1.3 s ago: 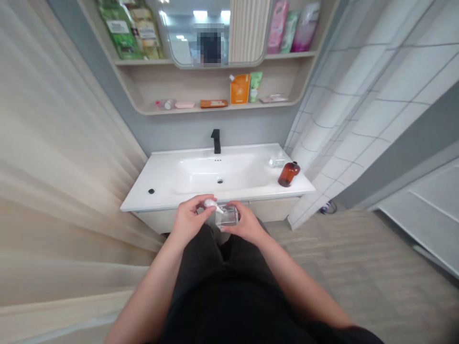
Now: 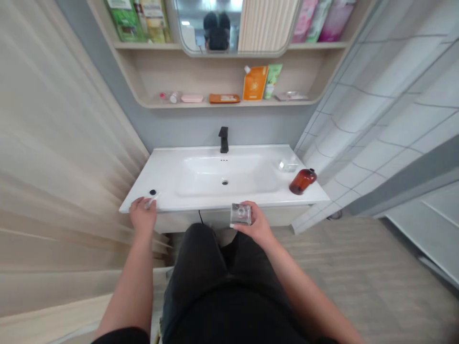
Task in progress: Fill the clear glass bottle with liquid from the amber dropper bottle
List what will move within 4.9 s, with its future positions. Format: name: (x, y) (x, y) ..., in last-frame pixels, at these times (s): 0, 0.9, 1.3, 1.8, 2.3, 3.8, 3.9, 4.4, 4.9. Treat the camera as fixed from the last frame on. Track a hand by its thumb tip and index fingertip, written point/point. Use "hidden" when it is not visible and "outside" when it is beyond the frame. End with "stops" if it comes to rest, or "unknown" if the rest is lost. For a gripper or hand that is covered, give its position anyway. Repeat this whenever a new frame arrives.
clear square bottle: (241, 214) (233, 212) (220, 206) (196, 184) (199, 174) (212, 177) stops
amber bottle: (302, 182) (302, 182) (302, 182) (303, 180) (252, 177) (230, 181) stops
left hand: (154, 200)/(151, 200) (229, 230)/(223, 198) (223, 216)/(216, 196) (199, 192)/(191, 176) (203, 181)/(196, 170) (215, 184)/(209, 172) stops
right hand: (233, 226)/(242, 205) (226, 226)/(233, 203) (253, 205)/(266, 186) (292, 181)/(316, 175) (245, 182)/(253, 172) (228, 190)/(228, 176) stops

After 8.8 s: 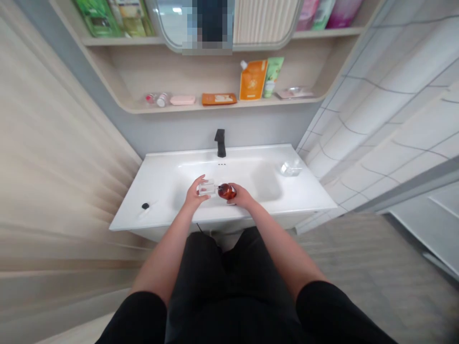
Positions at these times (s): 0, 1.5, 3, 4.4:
clear square bottle: (207, 189) (208, 188) (210, 182) (223, 171)
left hand: (211, 196)/(205, 176) (211, 196)/(206, 175) (212, 190)/(213, 168) (219, 181)/(231, 161)

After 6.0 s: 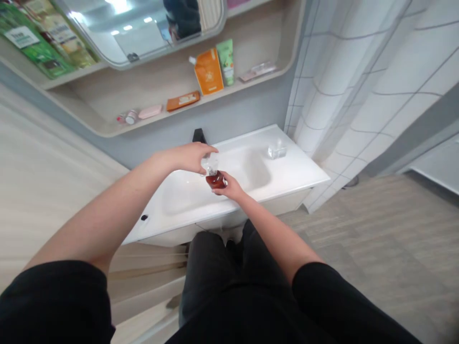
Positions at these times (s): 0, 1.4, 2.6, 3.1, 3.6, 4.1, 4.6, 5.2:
clear square bottle: (210, 163) (212, 163) (191, 178) (193, 196) (195, 195) (208, 198) (214, 193) (215, 194)
white pump top: (143, 224) (143, 224) (143, 224) (143, 224) (143, 224) (143, 224) (138, 226) (169, 208)
amber bottle: (217, 181) (216, 180) (217, 181) (255, 167) (293, 161) stops
left hand: (205, 173)/(219, 151) (208, 173)/(223, 153) (194, 183)/(186, 169) (200, 200)/(192, 190) (201, 201)/(193, 191) (213, 207)/(205, 189) (140, 222)/(139, 220) (171, 204)/(172, 199)
right hand: (212, 191)/(215, 172) (212, 191)/(214, 173) (213, 191)/(216, 173) (245, 174)/(257, 159) (285, 165)/(300, 155) (210, 210)/(212, 184) (209, 203)/(214, 189) (210, 205)/(212, 190)

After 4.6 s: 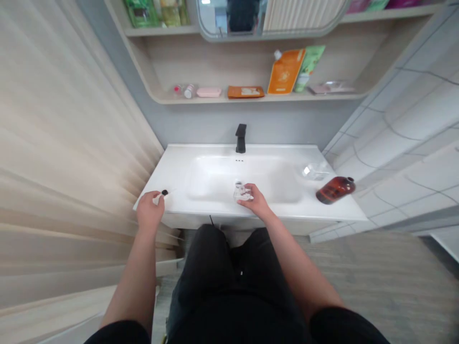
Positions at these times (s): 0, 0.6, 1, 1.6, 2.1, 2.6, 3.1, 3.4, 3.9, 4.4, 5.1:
white pump top: (158, 199) (199, 193) (228, 184) (236, 193) (238, 196) (237, 194) stops
left hand: (163, 196)/(161, 194) (206, 190)/(205, 185) (235, 184)/(230, 183) (239, 196)/(247, 189) (239, 196)/(249, 189) (244, 196)/(247, 189) (237, 197)/(248, 185) (239, 197)/(247, 185) (239, 195)/(248, 185) (243, 194)/(250, 186) (246, 196)/(244, 179)

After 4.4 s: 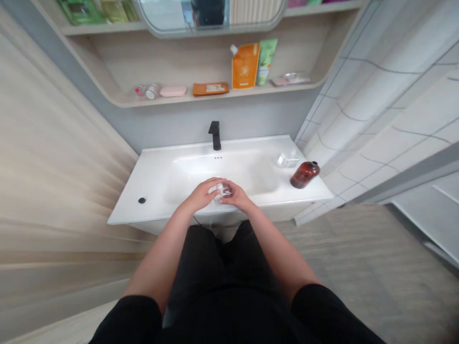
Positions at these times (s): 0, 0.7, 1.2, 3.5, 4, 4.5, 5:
clear square bottle: (224, 192) (223, 193) (221, 192) (144, 173) stops
white pump top: (217, 189) (215, 189) (215, 188) (140, 167) stops
clear square pump bottle: (288, 160) (288, 160) (288, 160) hidden (247, 166) (213, 186) (216, 192)
left hand: (220, 191)/(226, 181) (222, 192)/(220, 175) (219, 195)/(215, 180) (202, 193)/(201, 192) (205, 195)/(203, 184) (219, 199)/(212, 185) (214, 191)/(216, 181)

